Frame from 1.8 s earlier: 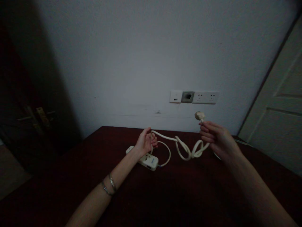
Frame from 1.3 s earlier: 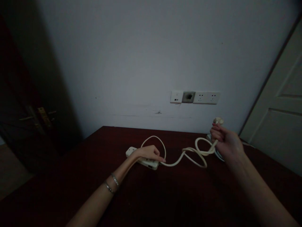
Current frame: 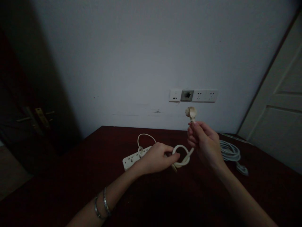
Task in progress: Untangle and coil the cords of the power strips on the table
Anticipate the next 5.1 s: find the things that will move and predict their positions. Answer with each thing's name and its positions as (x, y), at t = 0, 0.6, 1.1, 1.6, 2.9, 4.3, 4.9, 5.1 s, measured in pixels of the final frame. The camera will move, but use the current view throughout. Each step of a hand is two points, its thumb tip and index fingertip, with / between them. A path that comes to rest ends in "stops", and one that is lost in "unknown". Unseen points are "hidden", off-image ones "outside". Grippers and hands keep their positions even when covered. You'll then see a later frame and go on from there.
cream power strip with cord and plug: (158, 155) (159, 147) (157, 147) (157, 149) (153, 147) stops
left hand: (179, 155)/(176, 163) (160, 133)/(158, 144) (159, 132)/(152, 142) (161, 136)/(155, 146) (167, 143)/(165, 147) (166, 142)/(164, 141) (165, 144)/(169, 138) (158, 136)/(161, 135)
right hand: (192, 123)/(190, 127) (201, 124)/(193, 126) (189, 140)/(190, 147) (176, 150)/(182, 157) (171, 149)/(172, 149) (168, 145)/(171, 145) (172, 142)/(167, 134) (174, 141)/(169, 134)

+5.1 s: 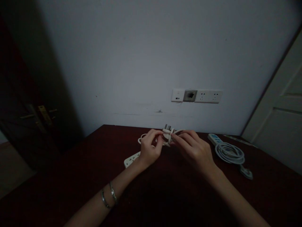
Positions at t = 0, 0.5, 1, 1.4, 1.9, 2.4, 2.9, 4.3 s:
left hand: (160, 137)/(164, 135) (163, 139)/(162, 132) (164, 137)/(157, 128) (165, 137)/(157, 127) (160, 132)/(153, 123) (158, 133)/(151, 125) (162, 132)/(164, 132) (162, 131)/(163, 136)
right hand: (177, 143)/(172, 135) (175, 146)/(172, 145) (181, 143)/(180, 136) (172, 144)/(169, 141) (175, 153)/(176, 146) (176, 156)/(177, 147) (172, 150)/(174, 142) (165, 150)/(163, 144)

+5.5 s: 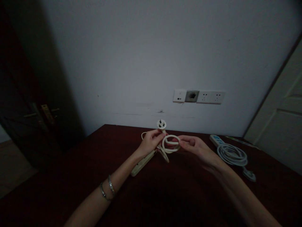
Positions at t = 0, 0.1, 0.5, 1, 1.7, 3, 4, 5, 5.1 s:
cream power strip with cord and plug: (158, 148) (158, 148) (161, 148) (155, 152) (151, 155) (153, 157) (149, 157) (151, 154) (151, 154)
left hand: (166, 134)/(168, 137) (166, 134)/(168, 137) (168, 135)/(168, 136) (159, 128)/(160, 129) (167, 127)/(166, 131) (167, 160)/(170, 162) (157, 152)/(159, 154) (155, 137)/(158, 140) (157, 139)/(160, 142)
right hand: (177, 142)/(171, 141) (177, 142)/(172, 141) (178, 142)/(174, 142) (172, 141)/(168, 137) (172, 133)/(167, 135) (217, 123)/(222, 123) (231, 121)/(235, 119) (173, 149)/(166, 149) (171, 151)/(165, 151)

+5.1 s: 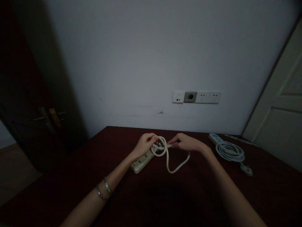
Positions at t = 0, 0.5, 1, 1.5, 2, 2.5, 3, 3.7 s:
left hand: (158, 137)/(161, 140) (162, 143)/(163, 146) (160, 147)/(161, 149) (158, 145)/(163, 147) (155, 143)/(160, 146) (155, 142)/(158, 146) (159, 141)/(157, 151) (161, 142)/(158, 152)
right hand: (172, 147)/(166, 148) (169, 144)/(166, 148) (166, 149)/(160, 143) (163, 146)/(158, 142) (161, 144)/(155, 142) (160, 145)/(156, 144) (160, 142)/(158, 139) (206, 113)/(207, 114)

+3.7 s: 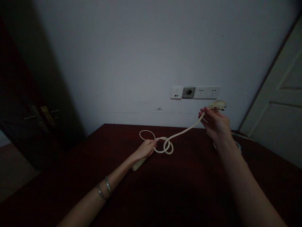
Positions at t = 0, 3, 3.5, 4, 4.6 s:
cream power strip with cord and plug: (155, 148) (144, 152) (143, 152) (143, 154) (140, 159)
left hand: (158, 139)/(155, 150) (151, 145)/(148, 146) (127, 131)/(119, 137) (126, 138)/(121, 144) (173, 160)/(187, 182)

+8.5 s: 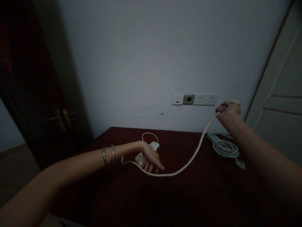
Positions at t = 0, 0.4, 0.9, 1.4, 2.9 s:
cream power strip with cord and plug: (149, 154) (152, 151) (149, 152) (148, 149) (149, 148)
left hand: (164, 172)/(153, 174) (184, 153)/(185, 147) (166, 134)/(163, 137) (158, 115)/(161, 120) (167, 133)/(168, 129)
right hand: (223, 104)/(227, 102) (203, 89)/(207, 87) (212, 105)/(212, 102) (180, 123)/(178, 122) (188, 110)/(184, 109)

